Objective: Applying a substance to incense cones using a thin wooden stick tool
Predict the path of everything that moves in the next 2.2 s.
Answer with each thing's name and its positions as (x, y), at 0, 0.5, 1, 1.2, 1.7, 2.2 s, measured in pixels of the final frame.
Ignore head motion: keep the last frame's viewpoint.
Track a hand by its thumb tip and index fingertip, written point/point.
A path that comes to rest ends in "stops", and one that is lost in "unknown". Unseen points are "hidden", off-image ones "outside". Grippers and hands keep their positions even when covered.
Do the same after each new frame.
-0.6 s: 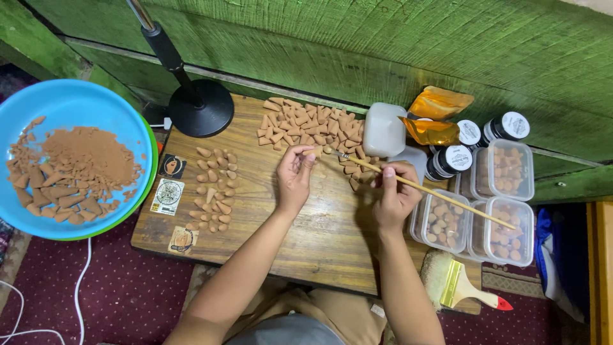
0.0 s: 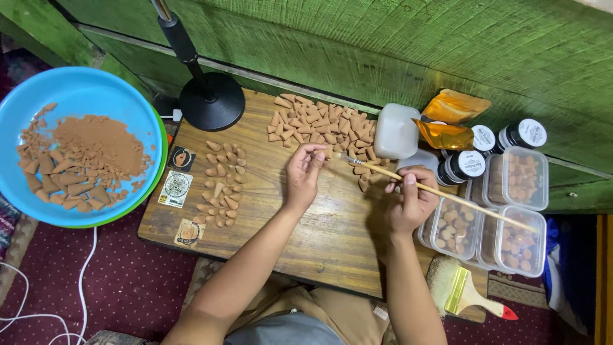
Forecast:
left hand: (323, 152)/(325, 146) (322, 151)/(323, 146) (337, 163)/(332, 154) (340, 163)/(337, 155) (336, 160)/(328, 151) (333, 158)/(326, 151)
right hand: (412, 174)/(403, 174) (405, 171)/(398, 173) (395, 175)/(389, 178) (399, 178)/(392, 180) (404, 178)/(396, 179) (407, 174)/(400, 177)

